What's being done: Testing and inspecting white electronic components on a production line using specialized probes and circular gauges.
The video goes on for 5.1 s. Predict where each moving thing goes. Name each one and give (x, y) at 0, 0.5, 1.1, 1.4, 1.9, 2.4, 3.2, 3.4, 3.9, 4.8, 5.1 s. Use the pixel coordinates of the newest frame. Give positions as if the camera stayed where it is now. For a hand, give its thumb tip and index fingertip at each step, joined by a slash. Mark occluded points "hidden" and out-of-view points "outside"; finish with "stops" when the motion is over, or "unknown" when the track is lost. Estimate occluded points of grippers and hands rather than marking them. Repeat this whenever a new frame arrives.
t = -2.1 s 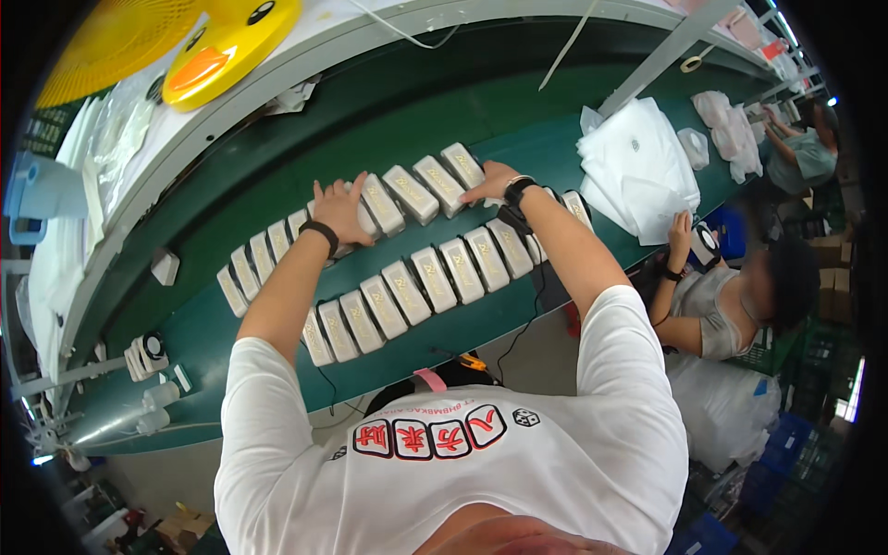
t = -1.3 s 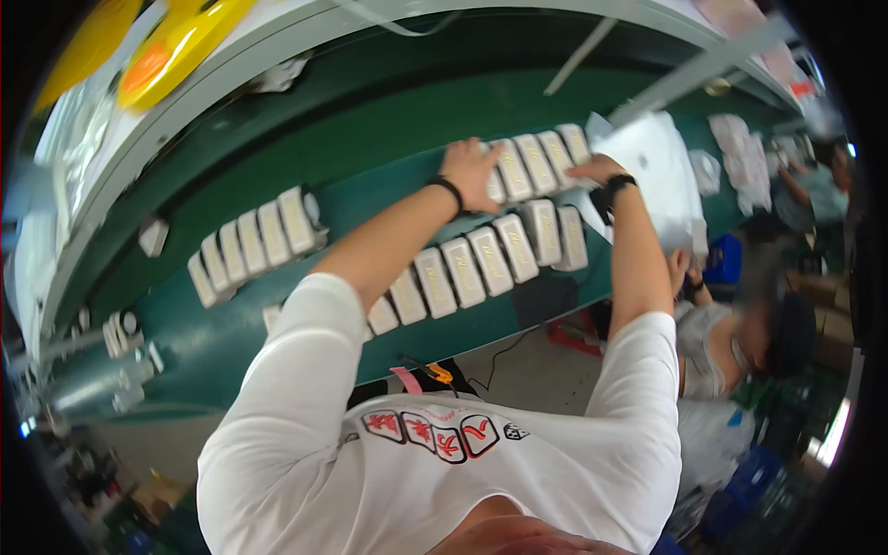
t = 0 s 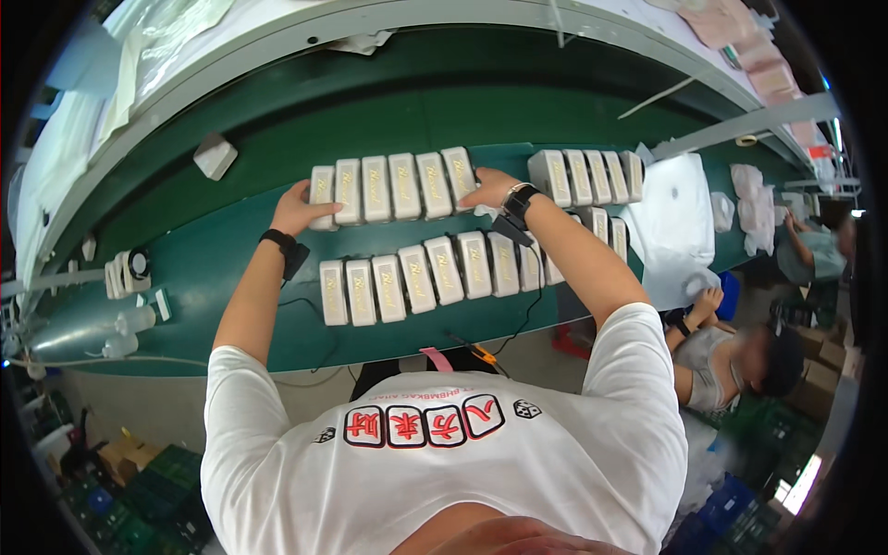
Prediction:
batch of six white devices with gold lettering: (391, 187) (481, 192) (471, 188) stops
white square device with gold lettering: (214, 157) (214, 157) (237, 138) (258, 138) (182, 339) (204, 450) (165, 450) (163, 448) (146, 411) (257, 259) (317, 196)
orange air blow gun with metal nozzle: (483, 355) (483, 355) (483, 355) (483, 355) (481, 356) (337, 452) (197, 448) (178, 433) (179, 436) (299, 424) (341, 425)
small white wiping cloth: (486, 211) (481, 302) (473, 393) (469, 428) (470, 371) hidden hidden hidden hidden hidden hidden
left hand: (336, 206)/(320, 183) (394, 201)/(381, 186) (242, 128)/(254, 131) (251, 127)/(263, 130) (184, 311)/(200, 295) (197, 431)/(208, 416) (184, 442)/(169, 424) (179, 442)/(167, 417) (154, 417)/(163, 400) (248, 258)/(273, 260) (305, 202)/(324, 205)
right hand: (459, 204)/(473, 182) (580, 220)/(575, 200) (583, 459)/(581, 460) (479, 406)/(491, 401) (478, 346)/(477, 341) (373, 412)/(370, 402) (239, 428)/(247, 417) (219, 417)/(230, 405) (221, 422)/(230, 406) (335, 413)/(338, 399) (367, 418)/(374, 407)

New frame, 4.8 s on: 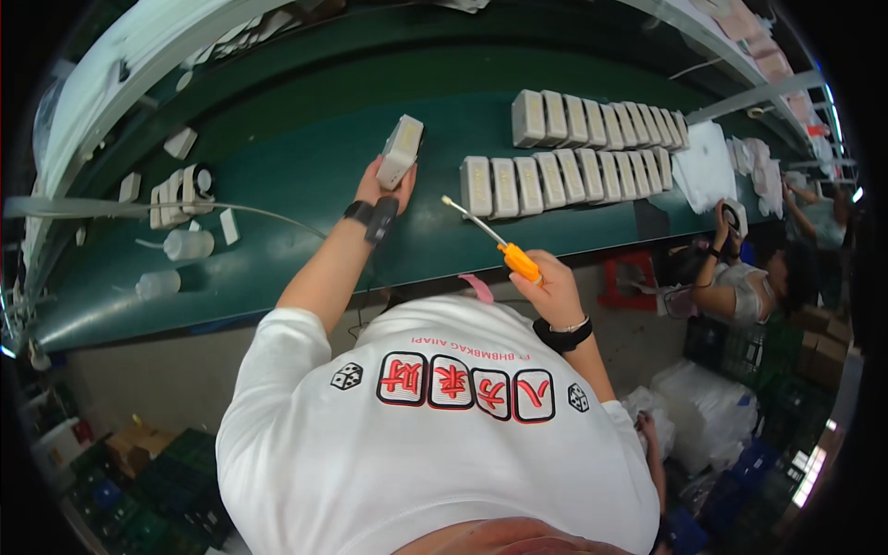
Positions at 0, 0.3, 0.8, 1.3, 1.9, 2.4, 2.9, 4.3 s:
white square device with gold lettering: (401, 150) (440, 113) (435, 116) (495, 113) (508, 121) stops
white square device with gold lettering: (180, 143) (180, 143) (180, 143) (180, 143) (180, 143) (212, 105) (226, 101) (288, 390)
orange air blow gun with metal nozzle: (520, 262) (536, 280) (537, 270) (556, 274) (515, 269) (467, 280) (446, 240) (437, 282)
left hand: (378, 155)/(402, 161) (424, 119)/(439, 125) (424, 115)/(407, 119) (501, 115)/(482, 108) (291, 105)/(295, 110) (221, 109)/(232, 117) (238, 118)/(251, 118) (297, 383)/(283, 346)
right hand: (515, 279)/(517, 265) (534, 290)/(538, 280) (535, 280)/(541, 269) (555, 282)/(559, 271) (507, 282)/(511, 268) (444, 286)/(454, 275) (430, 255)/(436, 240) (444, 311)/(456, 285)

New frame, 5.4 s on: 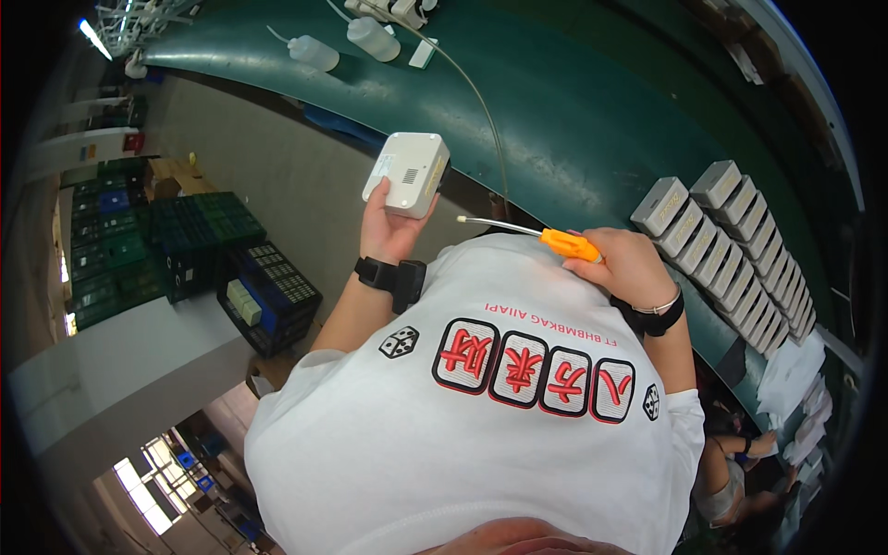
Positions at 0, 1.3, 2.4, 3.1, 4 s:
white square device with gold lettering: (408, 173) (640, 179) stops
white square device with gold lettering: outside outside outside (450, 157) (438, 208)
orange air blow gun with metal nozzle: (570, 246) (653, 309) (599, 244) (594, 231) (596, 243)
left hand: (385, 181)/(397, 171) (615, 181)/(609, 197) outside/(531, 0) (414, 152)/(433, 141) (423, 234)/(431, 196)
right hand: (571, 261)/(594, 248) (644, 320)/(651, 313) (582, 246)/(595, 250) (587, 253)/(610, 244) (593, 266)/(611, 255)

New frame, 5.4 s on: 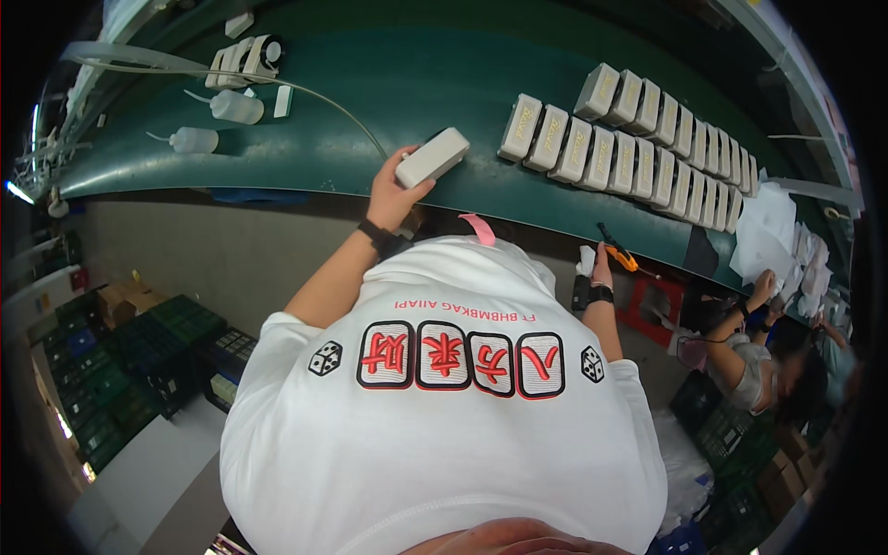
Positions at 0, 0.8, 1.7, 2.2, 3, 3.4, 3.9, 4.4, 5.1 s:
white square device with gold lettering: (433, 158) (435, 153) (442, 147) (407, 147) (387, 154) (362, 154) (353, 141) (366, 129) (473, 127)
small white wiping cloth: (586, 261) (403, 163) (415, 154) (440, 110) (409, 110) (435, 112) (345, 78) (424, 141) (509, 185)
left hand: (431, 184)/(418, 148) (431, 178)/(419, 149) (434, 172)/(424, 143) (410, 167)/(391, 131) (389, 169)/(369, 131) (329, 179)/(346, 141) (320, 143)/(352, 123) (332, 135)/(356, 125) (446, 122)/(454, 111)
right hand: (595, 243)/(589, 246) (415, 187)/(397, 175) (436, 167)/(416, 157) (455, 118)/(451, 96) (418, 143)/(404, 120) (453, 115)/(440, 101) (365, 130)/(351, 89) (434, 149)/(418, 129) (499, 146)/(491, 138)

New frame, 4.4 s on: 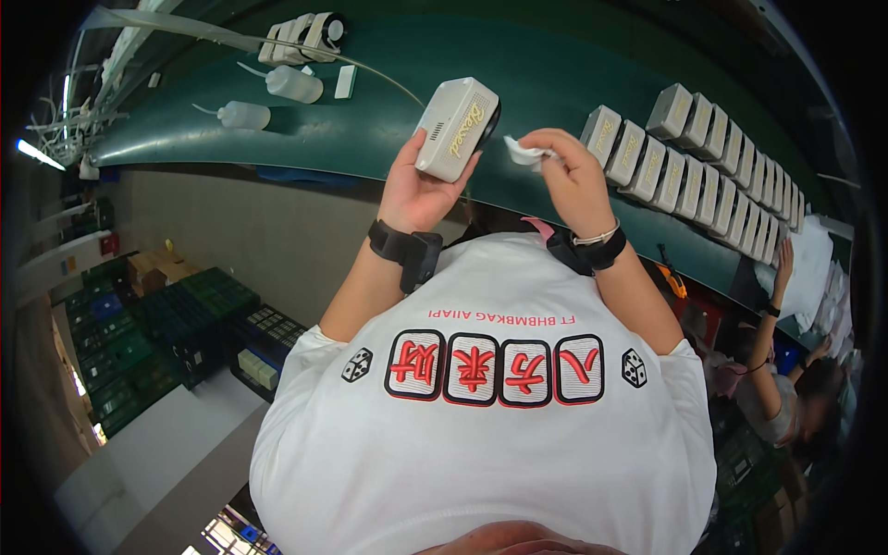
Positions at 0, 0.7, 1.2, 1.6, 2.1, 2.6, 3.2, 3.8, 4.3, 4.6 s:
white square device with gold lettering: (457, 129) (576, 145) (778, 268) (771, 275) hidden hidden hidden hidden hidden hidden
white square device with gold lettering: outside outside outside outside outside outside (527, 4) (433, 169) (398, 237) (370, 234)
orange air blow gun with metal nozzle: (673, 280) (673, 280) (673, 280) (673, 280) (673, 280) (673, 280) (680, 277) (714, 306) (535, 317) (494, 294)
small white wiping cloth: (526, 153) (605, 210) (759, 325) hidden hidden hidden (654, 287) hidden hidden hidden
left hand: (421, 131)/(443, 123) (553, 137)/(553, 123) (614, 192)/(618, 173) (558, 173)/(556, 162) (521, 72)/(514, 69) outside outside/(505, 8) (400, 180)/(413, 156) (386, 247)/(377, 227) (366, 248)/(353, 228)
right hand: (537, 163)/(520, 139) (603, 171)/(591, 158) (777, 296)/(775, 290) (774, 272)/(776, 287) (766, 271)/(774, 271) (608, 336)/(612, 328) (667, 275)/(673, 272) (710, 287)/(718, 279) (545, 277)/(571, 260) (513, 264)/(538, 244)

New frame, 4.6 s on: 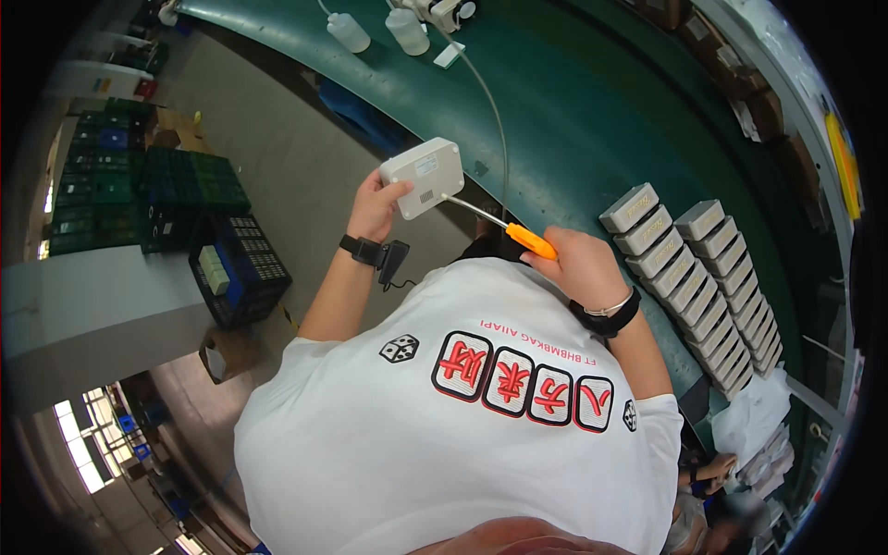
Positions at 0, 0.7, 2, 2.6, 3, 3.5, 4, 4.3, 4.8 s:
white square device with gold lettering: (422, 178) (424, 238) (391, 198) (423, 163) (465, 136) (526, 133) (668, 155) (696, 191) (713, 210)
orange air blow gun with metal nozzle: (531, 241) (558, 264) (533, 257) (594, 239) (606, 242) (658, 250) (695, 336) (703, 354) (709, 349)
left hand: (409, 187)/(407, 168) (398, 242)/(426, 222) (377, 203)/(382, 196) (407, 179)/(387, 156) (450, 174)/(429, 125) (492, 161)/(506, 117) (647, 149)/(657, 166) (677, 182)/(684, 204) (704, 202)/(694, 186)
right hand: (529, 260)/(556, 258) (557, 274)/(572, 269) (532, 271)/(557, 266) (577, 272)/(578, 270) (584, 287)/(589, 280) (602, 286)/(613, 283) (627, 351)/(636, 347) (634, 369)/(641, 365) (643, 361)/(652, 355)

